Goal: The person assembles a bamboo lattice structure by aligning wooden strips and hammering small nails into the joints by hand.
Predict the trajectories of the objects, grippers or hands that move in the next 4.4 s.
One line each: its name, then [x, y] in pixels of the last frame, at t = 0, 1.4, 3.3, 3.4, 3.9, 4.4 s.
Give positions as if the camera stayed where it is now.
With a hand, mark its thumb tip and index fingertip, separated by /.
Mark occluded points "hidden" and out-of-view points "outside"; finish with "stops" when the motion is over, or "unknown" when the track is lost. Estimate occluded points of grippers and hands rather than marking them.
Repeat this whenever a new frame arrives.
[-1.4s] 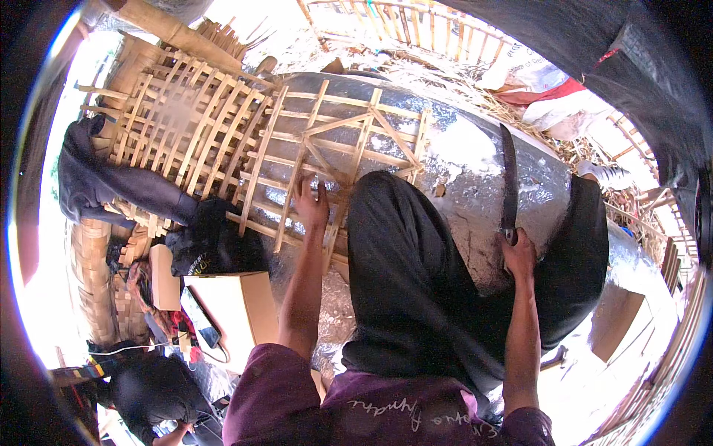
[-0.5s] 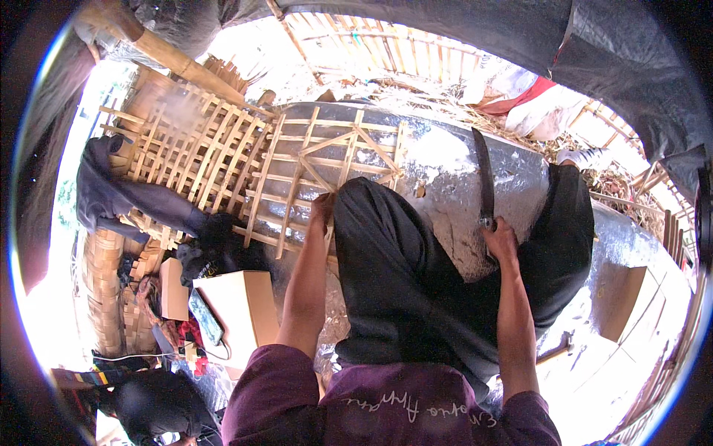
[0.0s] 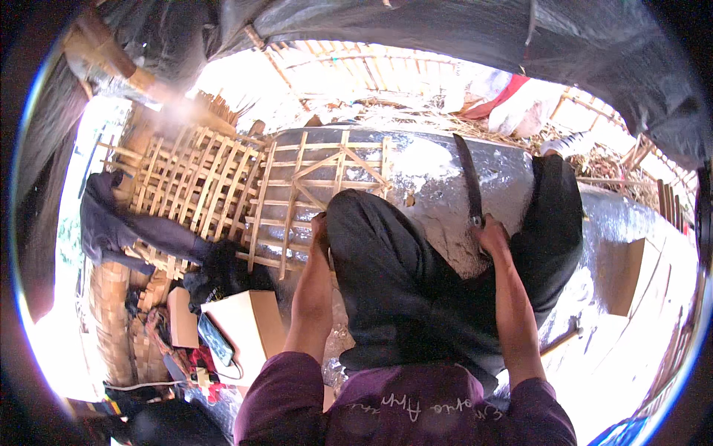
bamboo lattice panel with diamond brace: [317, 198] [372, 146] [234, 58] [304, 75] [412, 134] [410, 158]
dark machete: [471, 185] [432, 202] stops
left hand: [329, 209]/[333, 213] [373, 161]/[374, 159] [202, 93]/[209, 89] [296, 103]/[299, 102] [422, 138]/[421, 139] [422, 153]/[421, 156]
right hand: [472, 227]/[482, 222] [482, 215]/[481, 214] [475, 175]/[474, 175] [494, 188]/[490, 188] [472, 215]/[477, 209] [460, 219]/[474, 215]

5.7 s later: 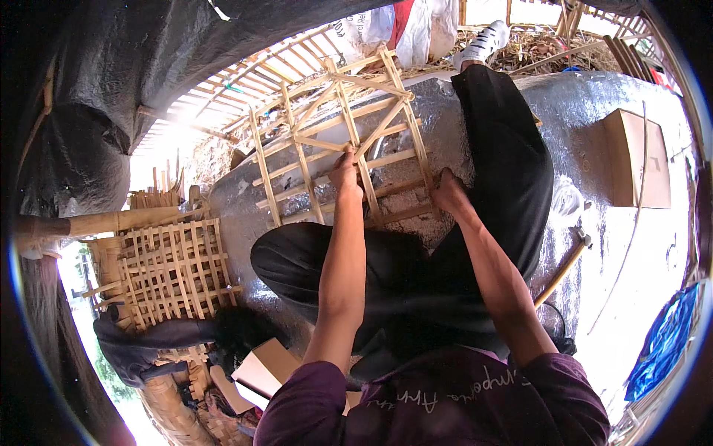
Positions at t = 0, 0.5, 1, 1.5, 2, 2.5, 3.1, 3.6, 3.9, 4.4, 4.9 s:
left hand: [350, 148]/[352, 151] [356, 150]/[357, 156] [355, 153]/[351, 164] [343, 158]/[328, 161] [350, 152]/[342, 140] [347, 153]/[340, 139] [346, 152]/[338, 150] stops
right hand: [427, 188]/[436, 172] [435, 187]/[443, 172] [437, 187]/[445, 174] stops

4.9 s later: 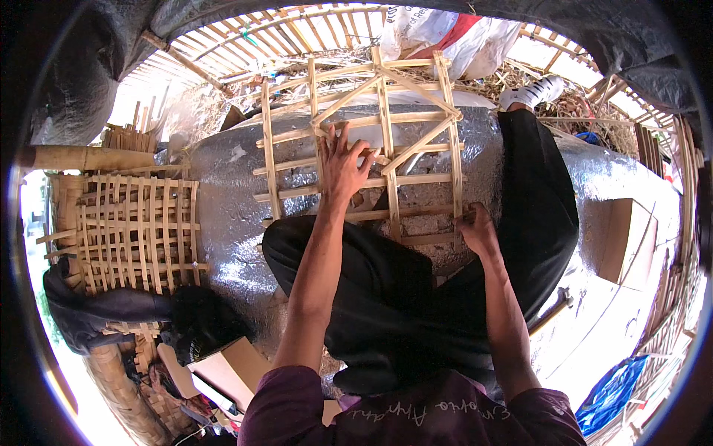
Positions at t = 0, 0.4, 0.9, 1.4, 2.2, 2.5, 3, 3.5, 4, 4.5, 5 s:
bamboo lattice panel with diamond brace: [360, 148] [361, 148] [361, 149] [361, 148] [362, 147] [361, 145] [363, 142] [360, 141] [375, 140] [375, 148] [386, 144]
left hand: [374, 154]/[365, 148] [374, 154]/[363, 146] [374, 156]/[364, 152] [373, 156]/[364, 147] [370, 154]/[358, 145] [366, 152]/[356, 142] [345, 146]/[339, 138] [370, 174]/[360, 170] [383, 174]/[374, 169] [378, 186]/[371, 174] [387, 192]/[381, 185]
right hand: [455, 219]/[464, 209] [456, 220]/[465, 209] [455, 219]/[466, 207] [457, 218]/[465, 209] [455, 219]/[464, 206] [456, 215]/[464, 204] [454, 208]/[467, 192] [448, 208]/[460, 192] [449, 219]/[450, 208] [457, 223]/[456, 217] [466, 233]/[471, 215]

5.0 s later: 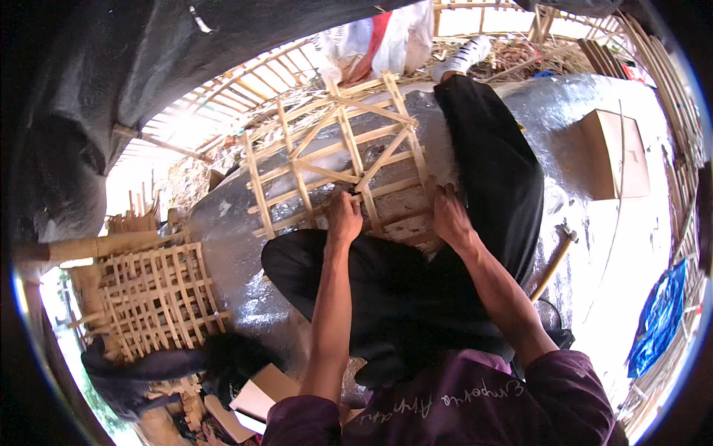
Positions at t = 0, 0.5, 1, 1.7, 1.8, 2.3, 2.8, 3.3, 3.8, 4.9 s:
claw hammer with wooden handle: [554, 264] [554, 264] [554, 264] [554, 264] [554, 264] [554, 264] [554, 264] [554, 268] [536, 200] [389, 170]
small nail: hidden hidden hidden hidden [549, 203] [546, 210] hidden hidden hidden [348, 178]
left hand: [352, 203]/[345, 198] [331, 206]/[325, 198] [459, 223]/[462, 218] [549, 203]/[540, 192] [552, 207]/[544, 192] [545, 213]/[546, 205] [383, 175]/[379, 172] [341, 183]/[333, 182] [345, 182]/[341, 179] [344, 183]/[343, 181]
right hand: [433, 210]/[432, 192] [554, 212]/[554, 207] [544, 203]/[543, 207] [550, 202]/[546, 203] [557, 201]/[553, 202] [555, 208]/[550, 206] [561, 251]/[574, 252] [561, 258]/[561, 262] [554, 206]/[557, 206] [415, 195]/[424, 181]

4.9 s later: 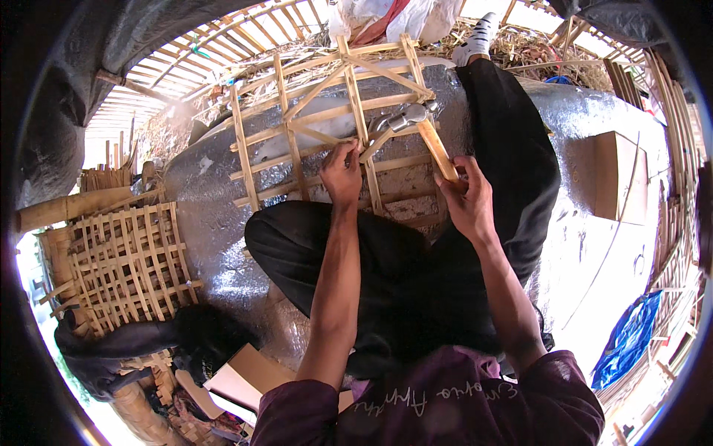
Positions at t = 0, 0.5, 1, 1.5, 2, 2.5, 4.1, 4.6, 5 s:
claw hammer with wooden handle: [436, 147] [403, 155] [390, 163] [387, 160] [386, 162] [381, 158] [394, 157] [374, 165] [378, 166]
left hand: [356, 147]/[354, 144] [361, 147]/[344, 136] [361, 148]/[342, 138] [361, 149]/[343, 138] [362, 150]/[343, 139] [364, 149]/[342, 138] [335, 146]/[325, 148] [345, 143]/[332, 151] [344, 140]/[313, 127]
right hand: [441, 178]/[453, 165] [422, 177]/[426, 159] [416, 179]/[410, 153] [415, 174]/[406, 146] [415, 173]/[404, 148] [413, 173]/[404, 149] [419, 176]/[420, 155] [415, 181]/[410, 157] [422, 186]/[417, 160]

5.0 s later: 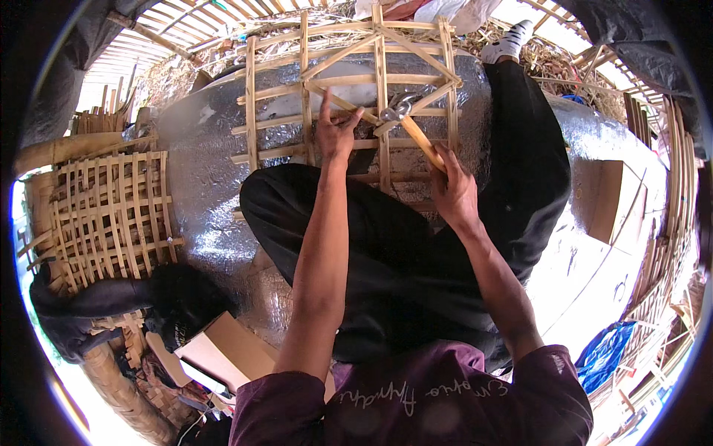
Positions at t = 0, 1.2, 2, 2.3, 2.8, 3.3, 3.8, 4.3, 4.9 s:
claw hammer with wooden handle: [421, 139] [411, 121] [402, 137] [415, 133] [404, 136] [415, 142] [417, 140] [430, 134] [436, 133]
left hand: [360, 110]/[330, 91] [361, 109]/[337, 95] [363, 109]/[338, 91] [363, 106]/[336, 92] [362, 109]/[335, 92] [366, 108]/[341, 92] [365, 108]/[337, 90] [370, 107]/[346, 92] [355, 105]/[329, 89]
right hand: [435, 171]/[437, 145] [431, 148]/[432, 123] [427, 158]/[420, 133] [437, 154]/[431, 130] [430, 155]/[423, 133] [437, 163]/[429, 139] [439, 163]/[432, 139] [445, 157]/[444, 135] [450, 158]/[453, 136]

